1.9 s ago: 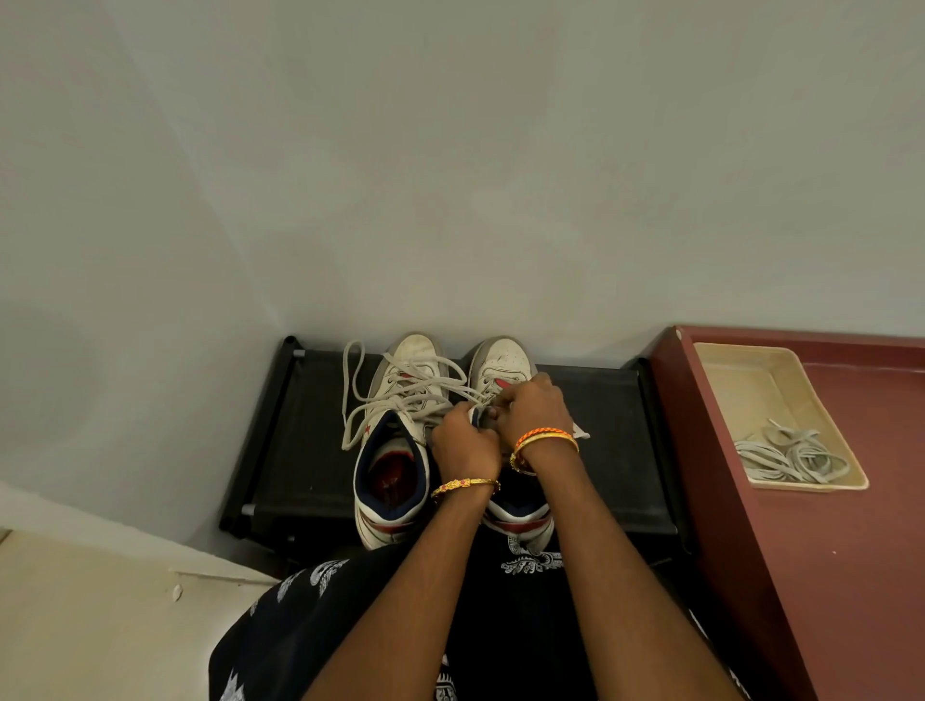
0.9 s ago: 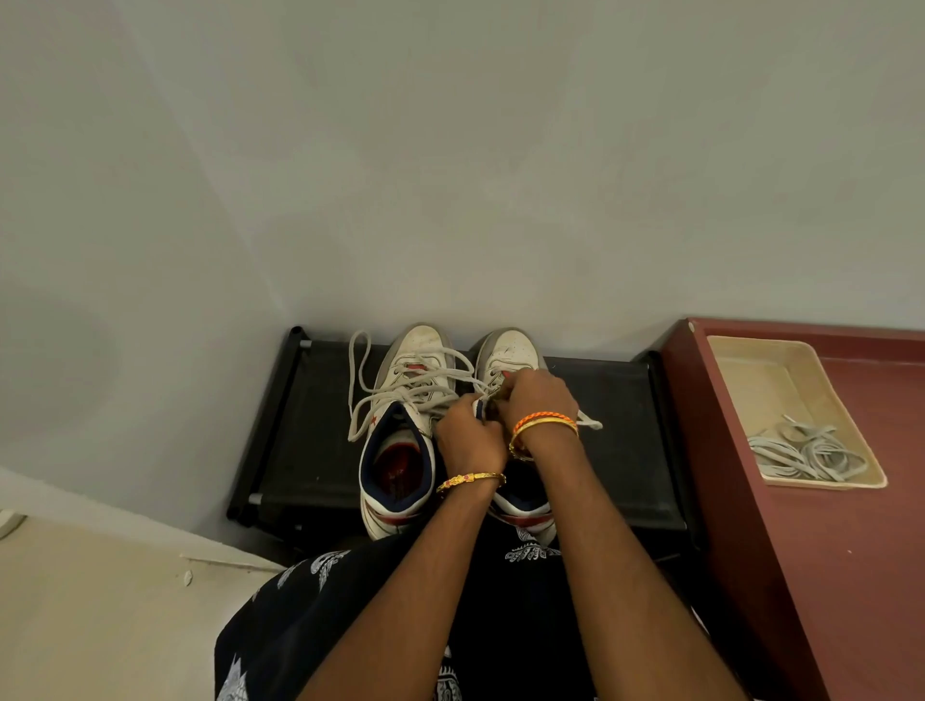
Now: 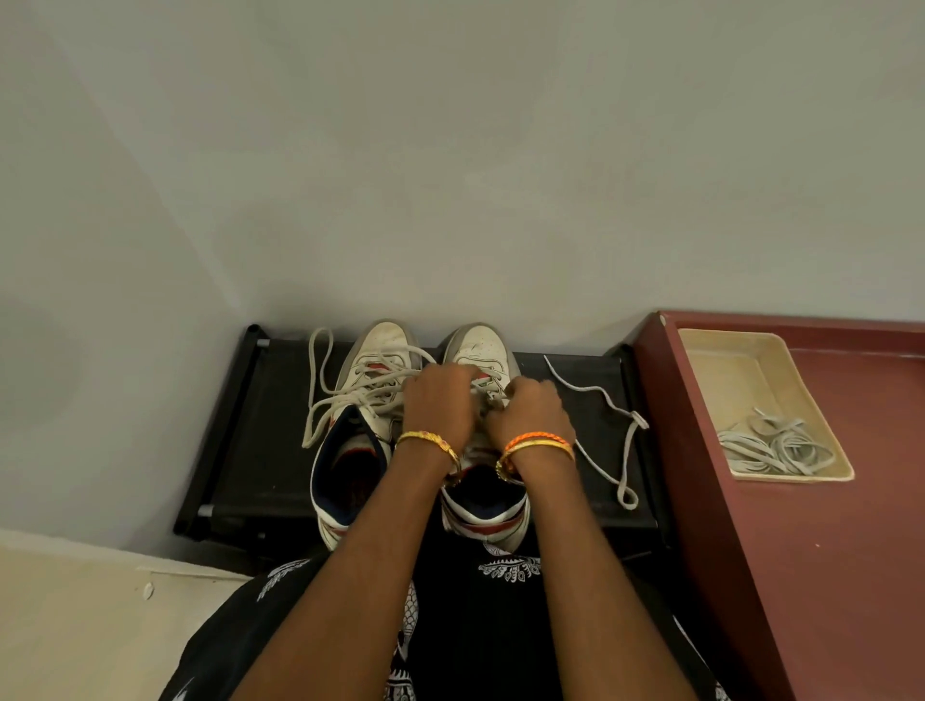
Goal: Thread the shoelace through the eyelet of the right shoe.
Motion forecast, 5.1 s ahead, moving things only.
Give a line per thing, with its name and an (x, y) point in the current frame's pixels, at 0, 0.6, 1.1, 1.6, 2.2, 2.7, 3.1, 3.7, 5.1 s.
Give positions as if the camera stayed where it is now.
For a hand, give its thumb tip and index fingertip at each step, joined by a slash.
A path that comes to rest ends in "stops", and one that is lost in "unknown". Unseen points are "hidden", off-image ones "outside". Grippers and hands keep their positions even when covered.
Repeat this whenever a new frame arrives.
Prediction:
white shoelace: (494, 390) (503, 389) (463, 377) (424, 385) (489, 381) (496, 391) (500, 391) (495, 382) (418, 387)
left hand: (474, 380)/(484, 364) (486, 378)/(491, 370) (431, 372)/(442, 373) (488, 392)/(491, 370) (450, 355)/(463, 350) (480, 387)/(478, 373) (490, 385)/(491, 376) (483, 368)/(476, 346) (479, 383)/(484, 374)
right hand: (486, 400)/(503, 391) (514, 406)/(519, 409) (513, 409)/(521, 411) (515, 406)/(517, 410) (514, 408)/(517, 411) (516, 408)/(523, 411) (514, 404)/(520, 409) (511, 406)/(515, 408) (509, 404)/(512, 406)

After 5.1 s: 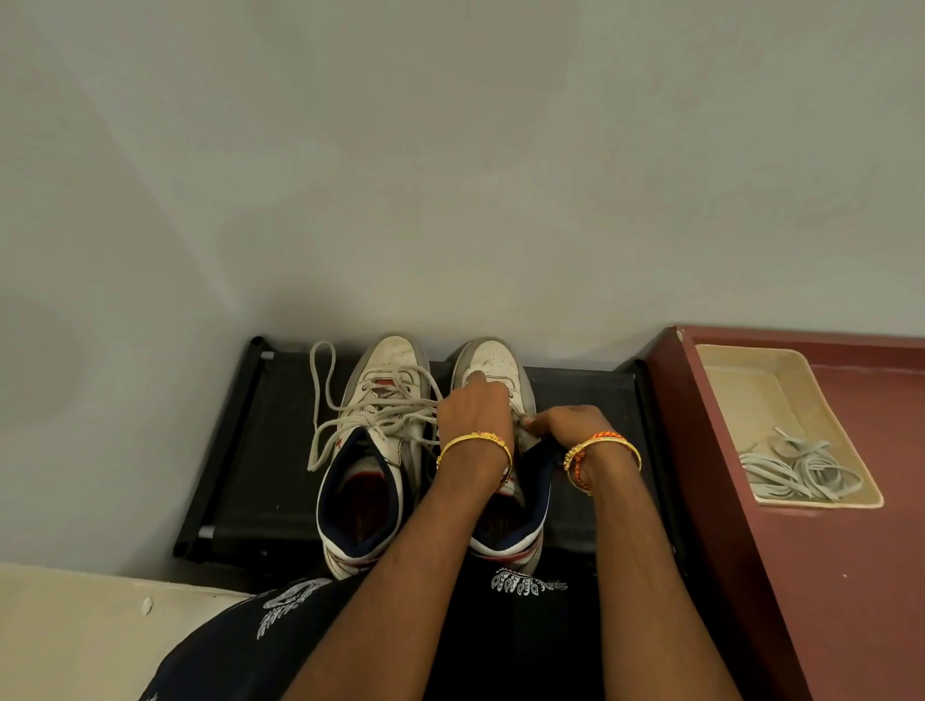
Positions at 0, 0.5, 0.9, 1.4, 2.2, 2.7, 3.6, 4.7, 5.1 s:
white shoelace: (426, 405) (432, 402) (479, 399) (457, 398) (463, 399) (470, 400) (459, 397) (460, 399) (520, 399)
left hand: (490, 401)/(495, 391) (346, 332)/(324, 317) (483, 429)/(460, 401) (474, 437)/(475, 417) (472, 440)/(479, 408) (457, 440)/(464, 413) (457, 450)/(468, 403) (456, 441)/(462, 408) (446, 444)/(449, 407)
right hand: (522, 423)/(524, 424) (526, 424)/(527, 424) (496, 402)/(487, 386) (485, 398)/(493, 394) (495, 385)/(493, 387) (508, 391)/(516, 391) (482, 401)/(485, 385) (477, 409)/(485, 390) (583, 393)/(580, 390)

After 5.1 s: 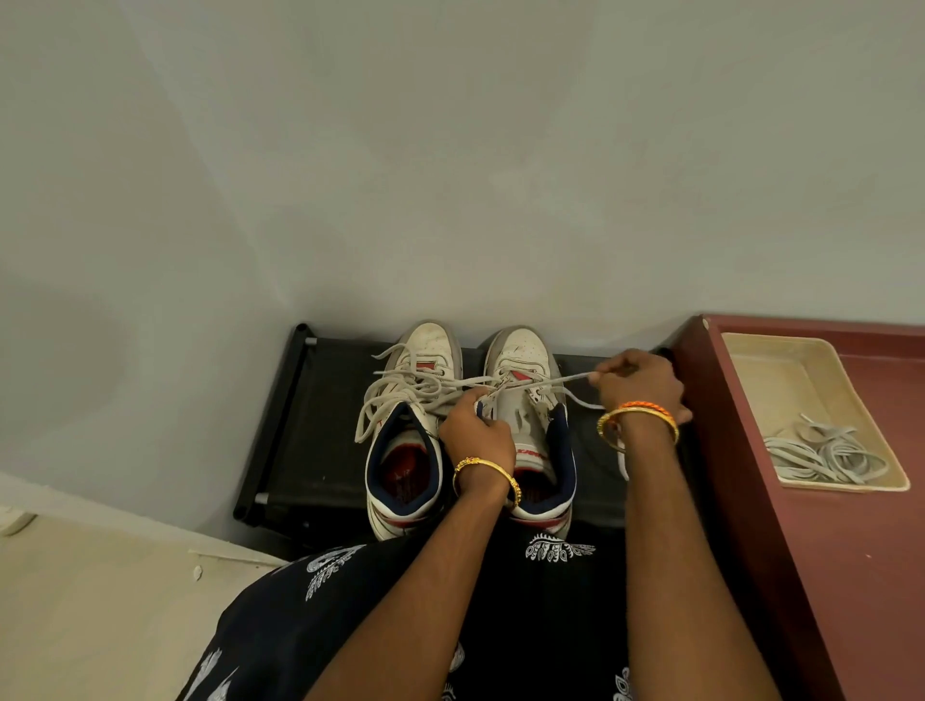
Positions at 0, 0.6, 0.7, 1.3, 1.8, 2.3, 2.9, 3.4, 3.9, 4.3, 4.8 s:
white shoelace: (549, 382) (500, 385) (499, 386) (617, 410) (611, 408) (551, 384) (548, 384) (540, 378) (555, 378) (519, 373) (553, 382)
left hand: (480, 421)/(482, 387) (487, 420)/(490, 389) (485, 422)/(488, 388) (492, 415)/(490, 384) (516, 376)/(526, 360) (509, 364)/(528, 357) (530, 400)/(533, 382) (520, 362)/(508, 361) (539, 370)/(537, 368) (491, 344)/(497, 341) (531, 375)/(530, 369)
right hand: (610, 375)/(607, 372) (508, 389)/(508, 382) (507, 390)/(509, 384) (694, 390)/(694, 395) (536, 388)/(550, 386) (557, 402)/(559, 405) stops

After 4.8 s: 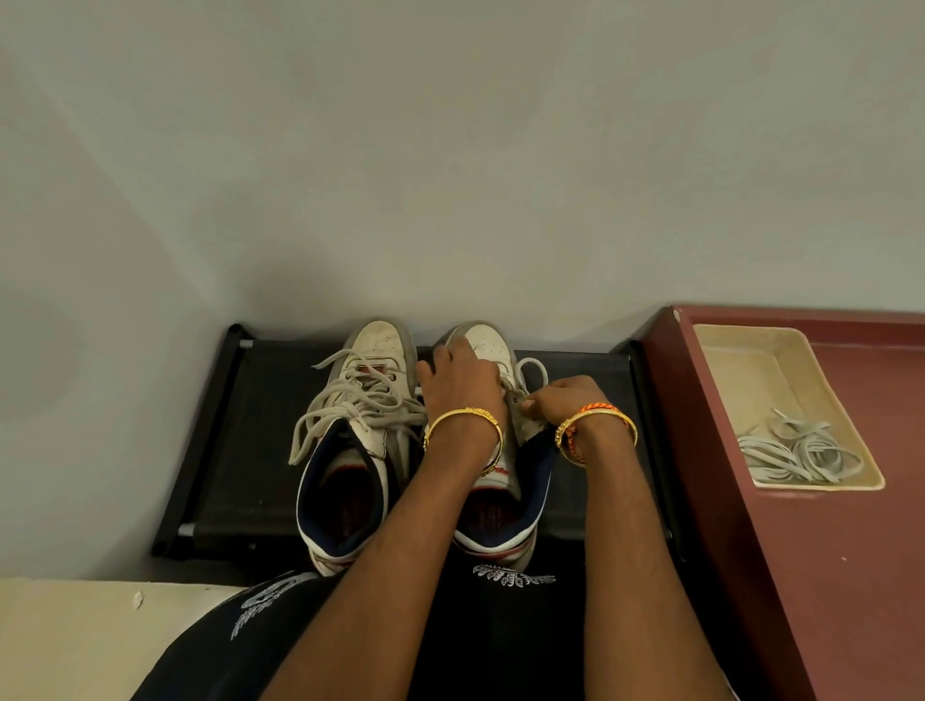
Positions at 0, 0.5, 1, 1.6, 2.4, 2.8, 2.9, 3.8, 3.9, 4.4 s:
white shoelace: (515, 384) (448, 383) (511, 387) (446, 392) (413, 396) (455, 392) (467, 378) (536, 379) (505, 380) (548, 369)
left hand: (491, 378)/(490, 370) (392, 309)/(393, 306) (489, 375)/(488, 371) (403, 304)/(409, 300) (273, 295)/(286, 289) (439, 367)/(363, 317) (473, 397)/(410, 345) (454, 419)/(454, 401) (453, 419)/(457, 396) (431, 407)/(442, 392)
right hand: (526, 404)/(524, 407) (528, 406)/(527, 406) (525, 401)/(525, 403) (526, 406)/(523, 410) (536, 407)/(533, 410) (511, 382)/(502, 377) (493, 382)/(486, 374) (599, 366)/(611, 366) (539, 355)/(538, 354) (467, 380)/(465, 374)

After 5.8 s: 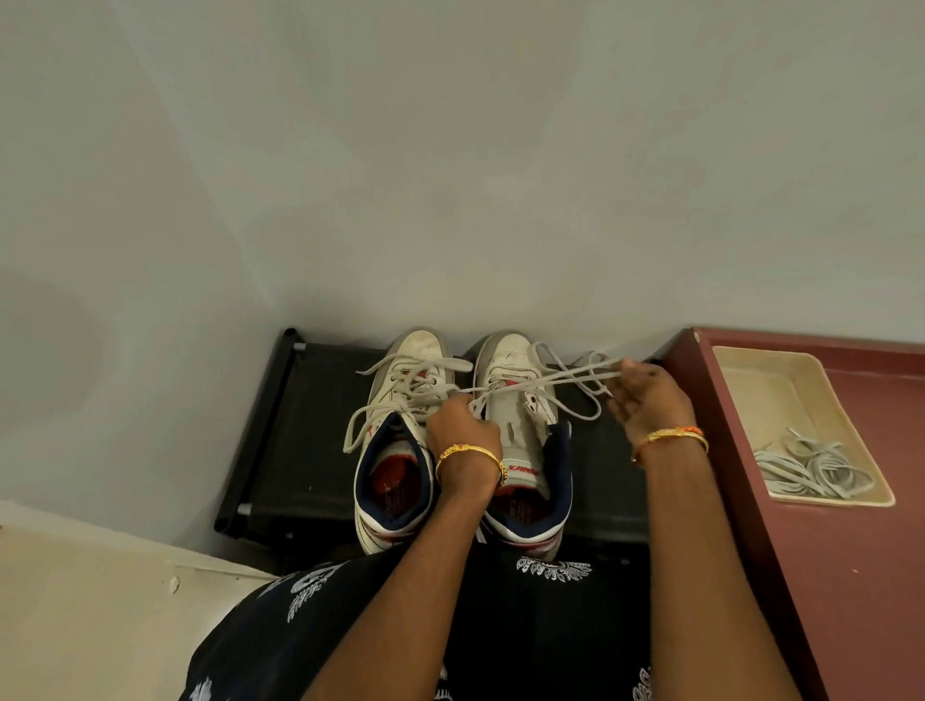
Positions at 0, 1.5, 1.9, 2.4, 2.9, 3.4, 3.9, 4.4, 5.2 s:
white shoelace: (564, 377) (564, 370) (521, 385) (564, 395) (565, 376) (528, 392) (586, 396) (564, 376) (531, 364)
left hand: (477, 416)/(481, 405) (484, 415)/(485, 395) (477, 414)/(476, 400) (479, 414)/(478, 395) (485, 412)/(487, 399) (475, 412)/(472, 393) (489, 410)/(481, 389) (506, 377)/(514, 362) (482, 333)/(475, 331)
right hand: (613, 372)/(611, 367) (499, 393)/(500, 389) (541, 383)/(536, 386) (596, 358)/(600, 356) (505, 385)/(506, 377) (541, 404)/(541, 414) (600, 384)/(627, 406) (541, 403)/(547, 417) (553, 403)/(556, 416)

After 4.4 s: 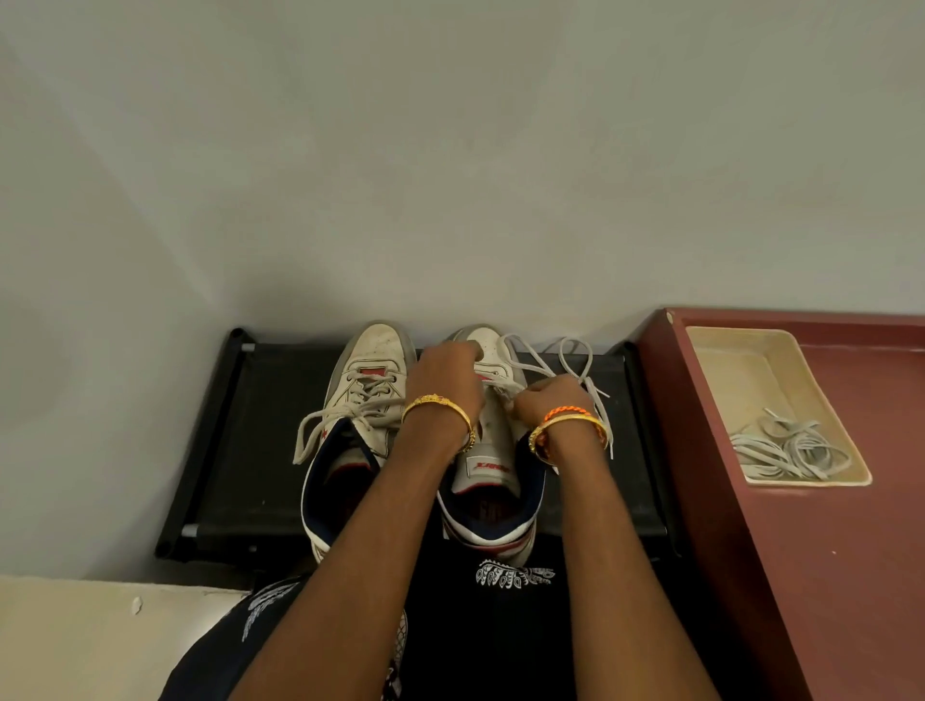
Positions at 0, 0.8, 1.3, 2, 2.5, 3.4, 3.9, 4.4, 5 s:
white shoelace: (532, 367) (494, 357) (430, 311) (443, 384) (514, 296) (513, 328) (534, 334) (532, 337) (516, 346)
left hand: (470, 371)/(479, 354) (440, 326)/(431, 324) (331, 211)/(328, 239) (347, 318)/(288, 293) (455, 319)/(468, 342) (477, 393)/(471, 359) (500, 415)/(499, 435) (469, 398)/(445, 406) (456, 398)/(440, 399)
right hand: (509, 396)/(516, 411) (521, 396)/(526, 410) (524, 403)/(523, 404) (463, 377)/(471, 363) (542, 300)/(555, 292) (491, 398)/(503, 423) (492, 376)/(484, 362) (487, 366)/(482, 369) (506, 356)/(493, 338)

